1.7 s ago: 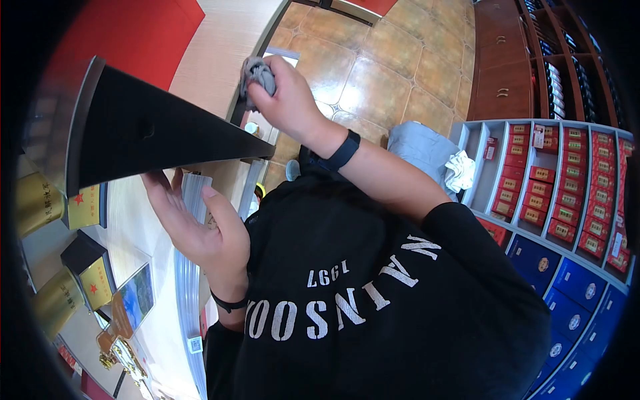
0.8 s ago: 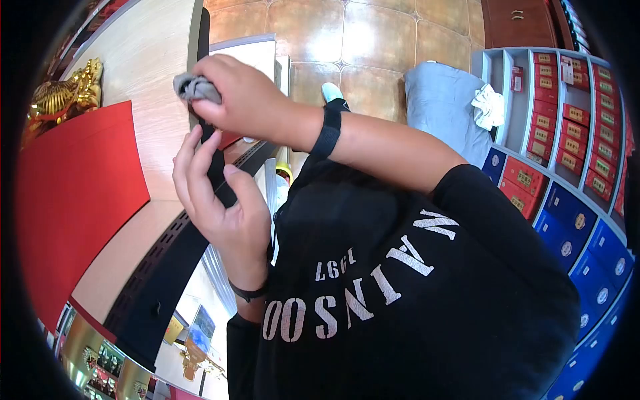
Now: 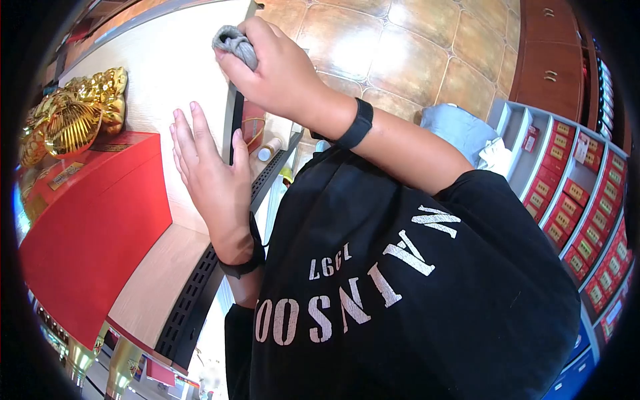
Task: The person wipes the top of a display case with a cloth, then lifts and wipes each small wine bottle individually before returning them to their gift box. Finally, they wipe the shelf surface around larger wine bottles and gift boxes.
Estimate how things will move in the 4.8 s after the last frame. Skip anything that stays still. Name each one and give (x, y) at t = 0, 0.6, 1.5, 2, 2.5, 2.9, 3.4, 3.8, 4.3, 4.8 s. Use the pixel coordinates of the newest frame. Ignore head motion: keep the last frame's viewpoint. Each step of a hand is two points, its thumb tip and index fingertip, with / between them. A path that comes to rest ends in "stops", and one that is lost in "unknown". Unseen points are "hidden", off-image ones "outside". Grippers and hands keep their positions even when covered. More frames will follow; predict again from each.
grey cleaning cloth: (234, 46) (237, 79) (254, 27) (257, 39) (255, 49) (254, 52) (249, 56) (244, 66) (252, 55) (265, 7)
left hand: (235, 133)/(193, 104) (233, 123)/(191, 94) (235, 129)/(190, 95) (233, 124)/(196, 91) stops
right hand: (220, 63)/(237, 40) (237, 96)/(240, 66) (251, 38)/(260, 6) (249, 53)/(258, 27) (252, 65)/(255, 34) (252, 72)/(251, 36) (254, 74)/(249, 38) (251, 88)/(243, 57) (260, 66)/(249, 40) (258, 23)/(260, 3)

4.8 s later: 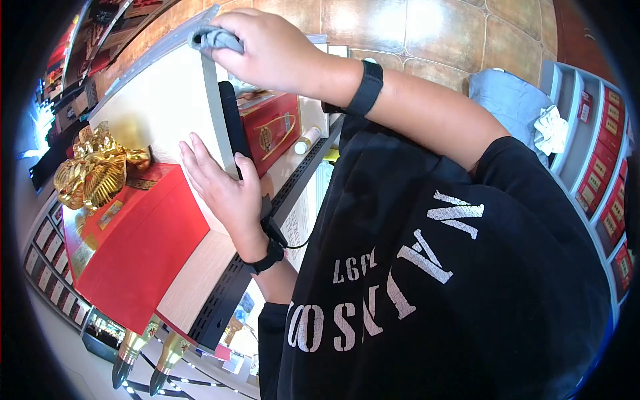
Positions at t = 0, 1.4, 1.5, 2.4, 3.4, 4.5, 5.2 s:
grey cleaning cloth: (215, 40) (363, 49) (361, 26) hidden hidden hidden hidden
left hand: (234, 157)/(192, 135) (233, 124)/(188, 78) (282, 38)/outside unknown
right hand: (213, 59)/(211, 37) (344, 76)/(344, 73) (337, 48)/(332, 44) unknown

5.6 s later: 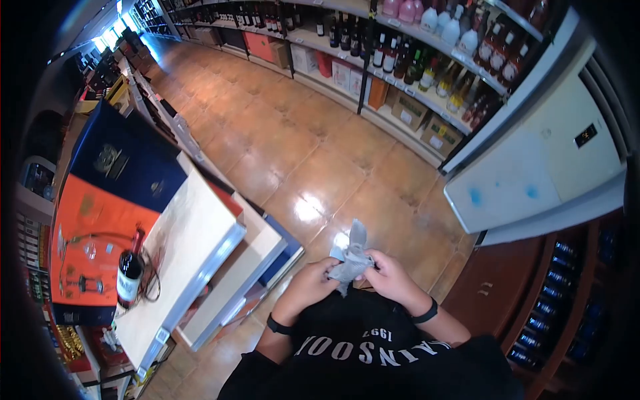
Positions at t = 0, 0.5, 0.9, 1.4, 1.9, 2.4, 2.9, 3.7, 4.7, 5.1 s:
grey cleaning cloth: (351, 261) (336, 152) (321, 96) (299, 72) (257, 42) (225, 53) (200, 49) (168, 62) (158, 55) (147, 59)
left hand: (338, 279)/(341, 264) (324, 168)/(329, 153) (318, 93)/(313, 94) (292, 64)/(291, 56) (251, 49)/(251, 49) (229, 52)/(229, 55) (199, 49)/(198, 51) (166, 65)/(169, 67) (159, 56)/(160, 57) (147, 61)/(148, 61)
right hand: (363, 269)/(356, 257) (350, 155)/(343, 151) (338, 99)/(333, 106) (307, 86)/(301, 92) (258, 37)/(246, 39) (226, 50)/(219, 54) (200, 46)/(198, 51) (170, 57)/(166, 59) (156, 53)/(155, 57) (146, 58)/(144, 59)

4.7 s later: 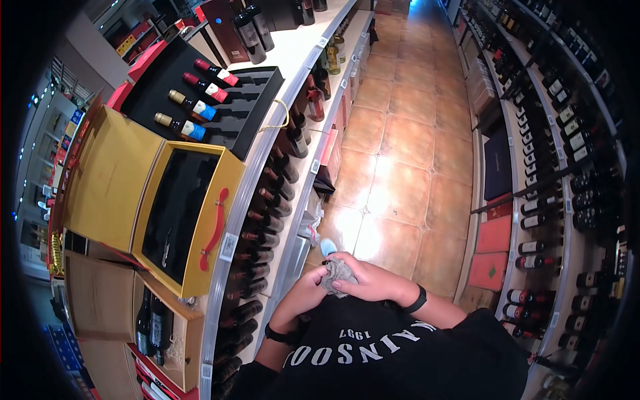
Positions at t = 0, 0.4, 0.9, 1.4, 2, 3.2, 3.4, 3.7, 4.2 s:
grey cleaning cloth: (339, 275) (334, 169) (293, 89) (253, 63) (253, 73) (207, 75) (216, 82) (227, 86) (239, 76)
small wine bottle with gold cap and blue label: (184, 127) (184, 127) (184, 127) (184, 127) (175, 139) (217, 98) (212, 103) (207, 103) (206, 103)
left hand: (336, 283)/(343, 272) (324, 180)/(331, 175) (294, 115)/(292, 109) (215, 97)/(207, 103) (185, 127)/(168, 144) (197, 95)/(208, 83) (193, 100)/(205, 90) (190, 104)/(204, 93) (183, 107)/(196, 93)
right hand: (334, 286)/(329, 260) (331, 173)/(326, 156) (295, 92)/(287, 83) (259, 71)/(245, 56) (257, 81)/(245, 66) (212, 77)/(197, 72) (228, 82)/(208, 77) (244, 87)/(219, 80) (229, 75)/(227, 81)

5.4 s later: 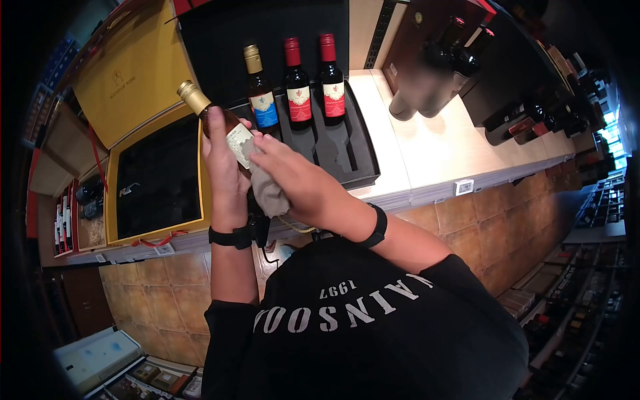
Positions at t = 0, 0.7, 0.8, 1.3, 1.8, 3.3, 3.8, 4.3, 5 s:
grey cleaning cloth: (267, 186) (263, 179) (263, 181) (259, 127) (276, 201) (318, 170) stops
small wine bottle with gold cap and blue label: (228, 137) (228, 133) (229, 136) (246, 142) (227, 153) (238, 119) (225, 108) stops
left hand: (209, 112)/(228, 114) (201, 111)/(228, 112) (200, 116)/(230, 114) (213, 121)/(246, 102) (211, 131)/(233, 132) (243, 119)/(231, 104) (230, 107)/(224, 95) (233, 110)/(228, 102) (233, 101)/(214, 90)
right hand: (279, 187)/(254, 154) (264, 190)/(246, 158) (269, 190)/(247, 168) (267, 139)/(251, 95) (287, 209)/(260, 181) (333, 178)/(313, 150) stops

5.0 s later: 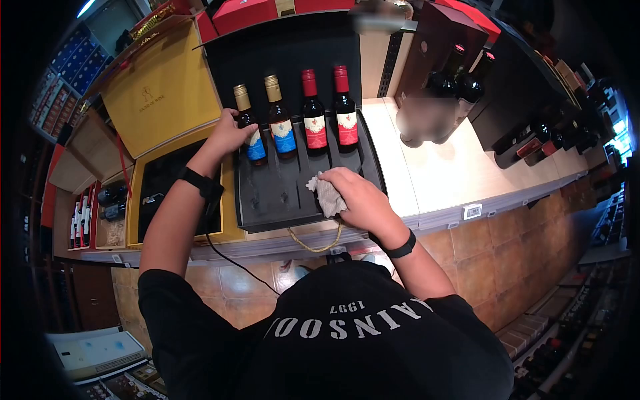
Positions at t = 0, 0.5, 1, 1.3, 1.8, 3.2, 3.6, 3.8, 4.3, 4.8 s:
grey cleaning cloth: (328, 195) (328, 194) (328, 196) (324, 197) (325, 197) (329, 191) (332, 178) (322, 145) (287, 173) (285, 175)
small wine bottle with gold cap and blue label: (280, 125) (280, 125) (280, 125) (280, 125) (278, 123) (273, 175) (282, 165) (284, 167) (283, 164) (292, 155)
left hand: (255, 126)/(237, 114) (252, 125)/(234, 112) (241, 115)/(222, 96) (270, 127)/(251, 109) (284, 127)/(258, 113) (282, 179)/(285, 164) (297, 178)/(288, 162) (297, 179)/(290, 165) (302, 175)/(291, 158) (303, 179)/(288, 151)
right hand: (344, 203)/(325, 177) (344, 202)/(326, 177) (345, 206)/(328, 180) (342, 206)/(327, 181) (338, 198)/(334, 184) (343, 197)/(325, 167) (339, 183)/(328, 153) (328, 161)/(320, 120) (298, 186)/(277, 154) (291, 183)/(272, 157)

